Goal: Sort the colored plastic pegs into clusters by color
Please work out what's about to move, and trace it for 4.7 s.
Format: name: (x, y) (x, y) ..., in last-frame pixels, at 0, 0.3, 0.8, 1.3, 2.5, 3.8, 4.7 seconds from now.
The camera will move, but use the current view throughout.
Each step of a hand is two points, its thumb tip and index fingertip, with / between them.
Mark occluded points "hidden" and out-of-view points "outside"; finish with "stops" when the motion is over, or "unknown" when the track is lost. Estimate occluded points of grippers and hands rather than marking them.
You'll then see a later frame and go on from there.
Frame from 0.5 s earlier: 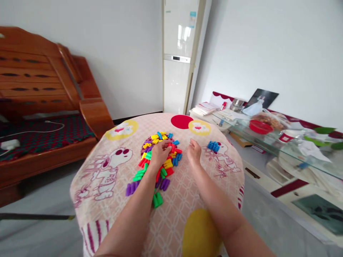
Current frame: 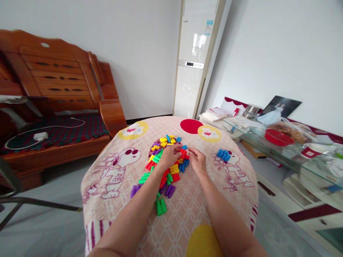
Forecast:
blue plastic peg: (182, 168) (182, 168) (182, 166) (187, 163) (230, 154) stops
blue plastic peg: (186, 163) (186, 163) (186, 163) (186, 163) (186, 163) (199, 156) (235, 157)
left hand: (179, 153)/(183, 145) (171, 148)/(175, 142) (179, 156)/(181, 156) stops
right hand: (191, 153)/(187, 149) (188, 157)/(186, 159) (181, 172)/(181, 163) (186, 167)/(184, 161) (235, 152)/(234, 152) (198, 158)/(196, 154) (239, 155)/(238, 153)

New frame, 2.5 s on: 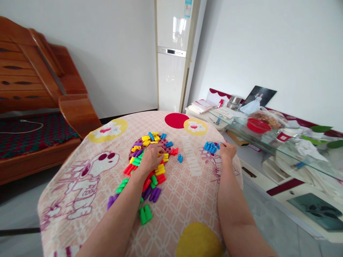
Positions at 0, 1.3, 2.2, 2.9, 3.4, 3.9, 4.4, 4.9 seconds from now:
blue plastic peg: (180, 158) (186, 153) (221, 149) hidden hidden hidden hidden hidden
blue plastic peg: (151, 136) (151, 136) (151, 136) (151, 136) (151, 136) (164, 133) (207, 147) hidden
right hand: (221, 144)/(220, 144) (185, 155)/(183, 151) (224, 147)/(223, 144) (212, 141)/(210, 140) (156, 136)/(156, 138) (167, 133)/(166, 132) (209, 147)/(207, 147) (194, 143)/(193, 145)

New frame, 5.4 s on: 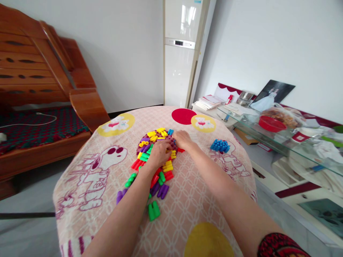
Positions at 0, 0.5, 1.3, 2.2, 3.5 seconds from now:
blue plastic peg: (193, 144) (211, 147) hidden hidden hidden
blue plastic peg: (170, 133) (170, 133) (170, 133) (180, 139) hidden
left hand: (169, 152)/(172, 153) (170, 151)/(172, 152) (169, 152)/(172, 153) (170, 152)/(173, 153) (156, 146)/(161, 143)
right hand: (177, 139)/(175, 141) (213, 145)/(209, 144) (206, 142)/(204, 142) (183, 137)/(180, 138) (190, 150)/(189, 153)

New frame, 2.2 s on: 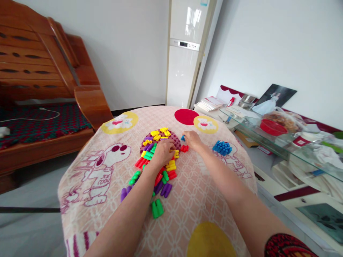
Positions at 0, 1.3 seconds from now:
left hand: (173, 151)/(176, 152) (159, 145)/(165, 142)
right hand: (186, 137)/(183, 138) (193, 150)/(191, 153)

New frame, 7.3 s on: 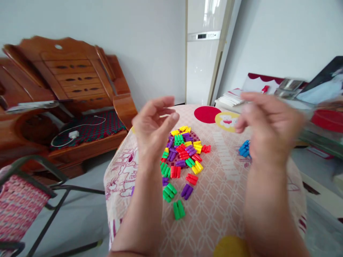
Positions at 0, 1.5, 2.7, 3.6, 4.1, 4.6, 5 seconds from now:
yellow plastic peg: hidden hidden (187, 138) (208, 137) stops
yellow plastic peg: hidden hidden hidden hidden hidden (192, 134) (214, 127)
green plastic peg: (178, 140) (168, 135) (166, 128) stops
left hand: (179, 116)/(173, 103) (170, 136)/(173, 131) (185, 138)/(187, 136) (173, 144)/(178, 139) (177, 145)/(179, 140) (188, 140)/(195, 132) (177, 136)/(181, 131)

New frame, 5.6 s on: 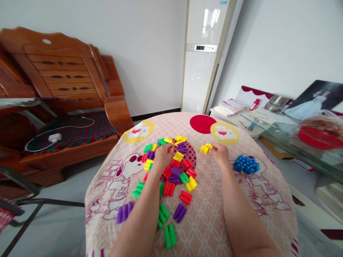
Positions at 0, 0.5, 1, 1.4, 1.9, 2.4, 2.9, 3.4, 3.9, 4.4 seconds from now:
yellow plastic peg: (178, 156) (178, 156) (184, 150) (202, 147) (201, 151) stops
yellow plastic peg: (169, 141) (169, 141) (169, 141) (169, 141) (169, 141) (169, 141) (186, 148) (213, 144) (209, 149) (209, 149)
left hand: (170, 151)/(176, 146) (174, 154)/(179, 149) (182, 152)/(180, 151) (171, 149)/(173, 145) (144, 149)/(146, 147) (169, 150)/(175, 144) (180, 149)/(187, 148) (180, 147)/(182, 144) (171, 145)/(174, 142) (179, 148)/(182, 140)
right hand: (211, 148)/(208, 145) (212, 144)/(208, 144) (187, 152)/(185, 151) (205, 146)/(204, 147) (204, 149)/(204, 150) (198, 148)/(197, 151) (191, 148)/(188, 145) (216, 144)/(214, 143) (212, 146)/(210, 147) (214, 145)/(212, 144)

